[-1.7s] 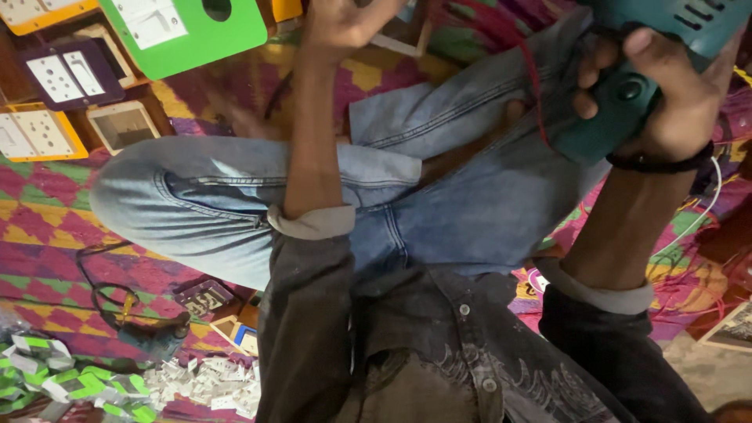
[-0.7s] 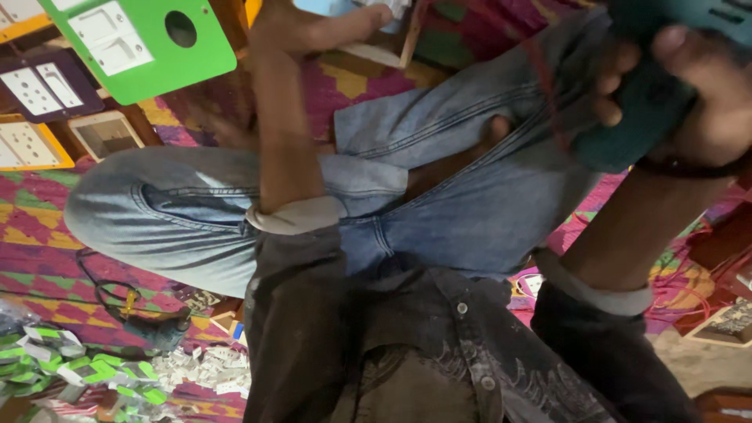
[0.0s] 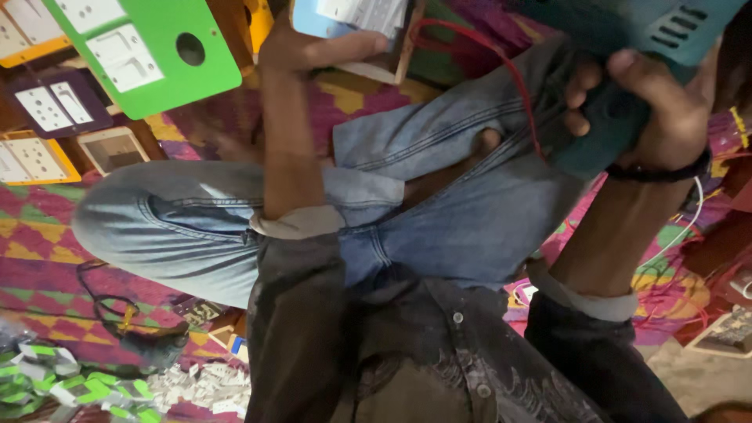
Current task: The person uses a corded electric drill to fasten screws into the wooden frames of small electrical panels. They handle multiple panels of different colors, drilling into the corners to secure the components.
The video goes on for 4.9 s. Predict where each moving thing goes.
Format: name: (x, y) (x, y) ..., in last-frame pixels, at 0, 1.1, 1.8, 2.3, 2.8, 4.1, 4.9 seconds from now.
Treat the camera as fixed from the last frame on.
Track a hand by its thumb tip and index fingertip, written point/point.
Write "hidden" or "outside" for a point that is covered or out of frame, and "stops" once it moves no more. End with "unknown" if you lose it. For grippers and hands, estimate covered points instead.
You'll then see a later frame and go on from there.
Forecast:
teal corded electric drill: (635, 35) (597, 30) (601, 18) (604, 26) (599, 18) (594, 54) (523, 88)
light blue switch panel: (350, 16) outside outside outside outside outside outside
left hand: (374, 53)/(365, 22) outside outside outside outside outside outside
right hand: (625, 58)/(632, 24) (604, 80)/(591, 52) (607, 71)/(596, 43) (614, 88)/(603, 52) (602, 99)/(593, 57) (574, 118)/(590, 83) (512, 151)/(532, 114)

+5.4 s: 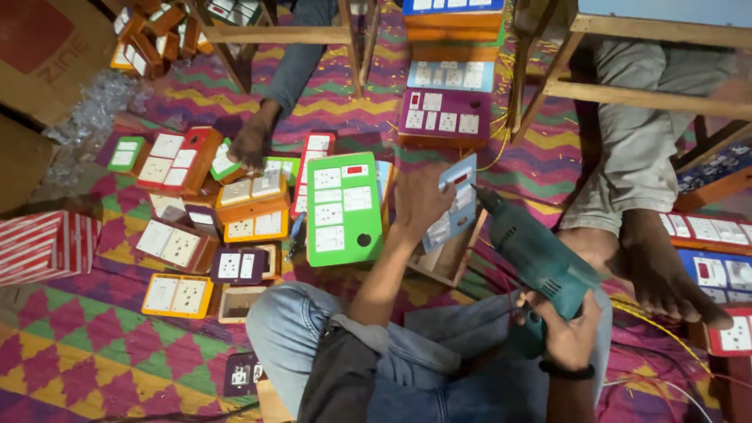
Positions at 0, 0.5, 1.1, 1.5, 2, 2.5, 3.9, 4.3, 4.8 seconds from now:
teal corded electric drill: (541, 258) (523, 257) (529, 258) (525, 260) (519, 261) (507, 255) (583, 236) (570, 238) (558, 238)
left hand: (451, 184)/(451, 169) (449, 184)/(448, 168) (450, 185)/(449, 167) (450, 190)/(455, 169) (454, 192)/(459, 170) (452, 185)/(454, 175) (475, 177)/(471, 152) (478, 180)/(476, 149) (478, 180)/(478, 146)
right hand: (533, 295)/(545, 279) (518, 291)/(531, 273) (524, 292)/(535, 276) (524, 296)/(531, 279) (516, 298)/(530, 283) (500, 286)/(523, 249) (586, 285)/(579, 256) (570, 283)/(565, 260) (558, 279)/(562, 255)

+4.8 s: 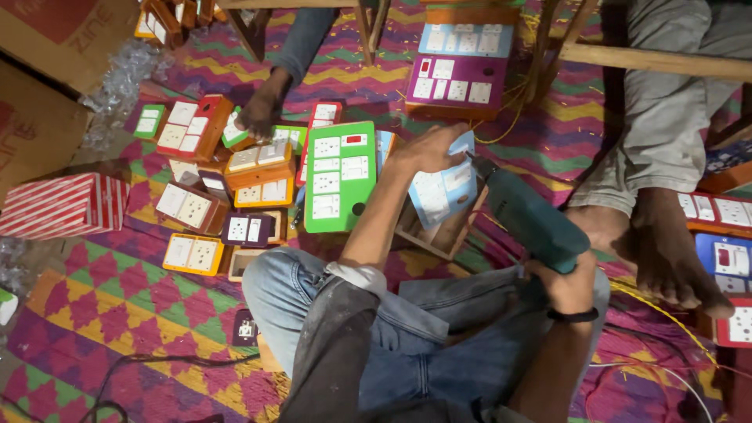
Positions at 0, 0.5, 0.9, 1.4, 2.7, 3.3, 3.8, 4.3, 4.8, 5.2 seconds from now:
teal corded electric drill: (535, 221) (531, 219) (538, 228) (529, 235) (539, 241) (538, 244) (530, 252) stops
left hand: (463, 158)/(467, 122) (458, 160)/(456, 129) (462, 153)/(459, 127) (448, 155)/(437, 134) (448, 164)/(455, 174) (435, 161)/(452, 169) (441, 175)/(435, 193) (442, 176)/(428, 199) (444, 181)/(438, 190) (436, 178)/(441, 182)
right hand: (531, 263)/(537, 239) (529, 265)/(531, 246) (540, 273)/(537, 255) (534, 278)/(537, 256) (541, 281)/(537, 259) (543, 290)/(539, 265) (539, 300)/(529, 266) (539, 298)/(528, 269) (541, 294)/(534, 274) (541, 291)/(533, 273)

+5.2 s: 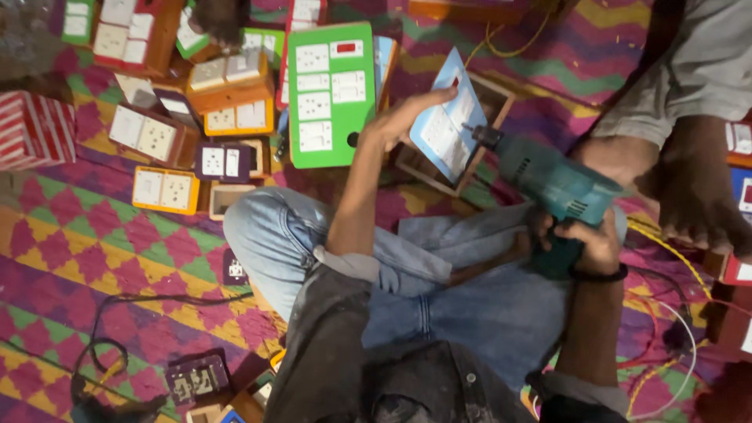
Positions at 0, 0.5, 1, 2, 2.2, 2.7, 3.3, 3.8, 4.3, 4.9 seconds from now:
teal corded electric drill: (555, 182) (552, 179) (562, 177) (579, 166) (576, 164) (569, 160) (569, 158) (582, 165) (542, 208) (496, 190)
light blue switch panel: (449, 118) (449, 120) (454, 117) (461, 120) (461, 118) (458, 120) (459, 116) (458, 105) (443, 96) (456, 97)
left hand: (448, 93)/(449, 99) (449, 91)/(459, 103) (443, 75)/(457, 89) (461, 86)/(479, 99) (458, 86)/(473, 92) (452, 79)/(470, 83) (457, 70)/(465, 69) (484, 49)/(487, 75) (449, 97)/(459, 62) (440, 90)/(465, 52)
right hand: (560, 228)/(553, 208) (559, 223)/(549, 203) (576, 219)/(560, 197) (595, 207)/(572, 182) (592, 206)/(569, 187) (578, 195)/(562, 197) (573, 190)/(567, 189) (590, 206)/(572, 193) (538, 260)/(530, 232) (478, 240)/(486, 215)

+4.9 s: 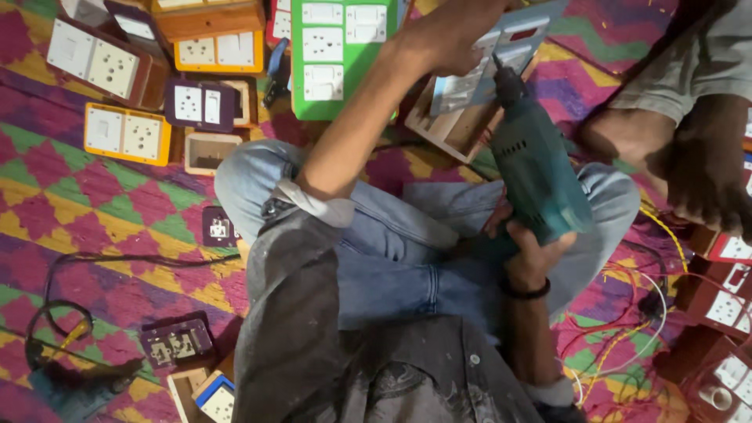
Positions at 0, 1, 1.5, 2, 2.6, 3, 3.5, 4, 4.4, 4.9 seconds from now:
teal corded electric drill: (537, 170) (517, 161) (512, 160) (517, 168) (503, 163) (501, 165) (498, 172) stops
light blue switch panel: (493, 59) (491, 60) (487, 62) (480, 52) (492, 54) (489, 56) (489, 48) stops
left hand: (476, 49)/(513, 6) (475, 48)/(514, 7) (481, 44)/(506, 7) (444, 42)/(463, 20) (447, 44)/(464, 22) (448, 48)/(472, 31) (447, 56)/(451, 19) (435, 72)/(448, 24) (440, 69)/(443, 17) (440, 71)/(443, 18)
right hand: (512, 223)/(522, 196) (494, 202)/(537, 173) (486, 202)/(534, 169) (490, 209)/(520, 185) (485, 206)/(503, 184) (480, 206)/(507, 178) (476, 216)/(491, 203) (481, 218)/(490, 208) (482, 209)/(504, 193) (484, 209)/(499, 198)

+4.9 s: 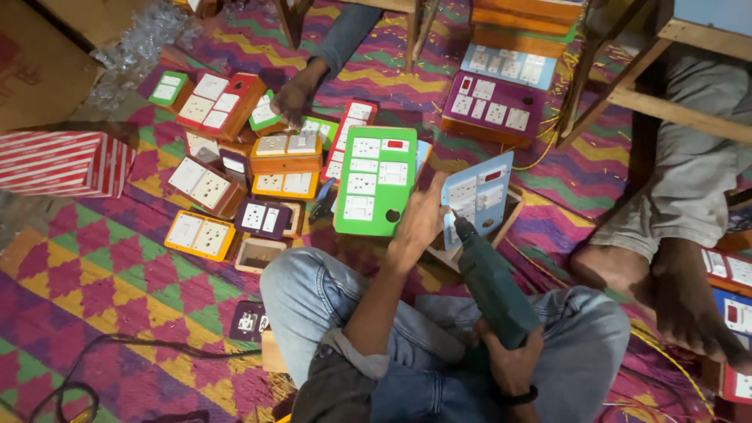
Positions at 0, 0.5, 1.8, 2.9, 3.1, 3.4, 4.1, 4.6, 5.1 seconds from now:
teal corded electric drill: (495, 289) (492, 293) (497, 294) (541, 287) (541, 285) (547, 290) (543, 297) (554, 297) (547, 288)
light blue switch panel: (477, 197) (478, 203) (491, 201) (500, 195) (496, 194) (495, 200) (498, 201) (496, 205) (497, 195)
left hand: (444, 209)/(445, 175) (445, 214)/(449, 178) (449, 213)/(461, 174) (487, 213)/(465, 167) (483, 216)/(468, 174) (485, 216)/(472, 183) (485, 223)/(484, 185) (484, 227)/(482, 204) (486, 220)/(491, 189)
right hand: (485, 323)/(498, 315) (485, 332)/(507, 318) (486, 331)/(506, 314) (531, 325)/(534, 306) (533, 321)/(534, 303) (544, 324)/(542, 306) (552, 337)/(544, 316) (561, 340)/(547, 315) (549, 323)/(537, 308)

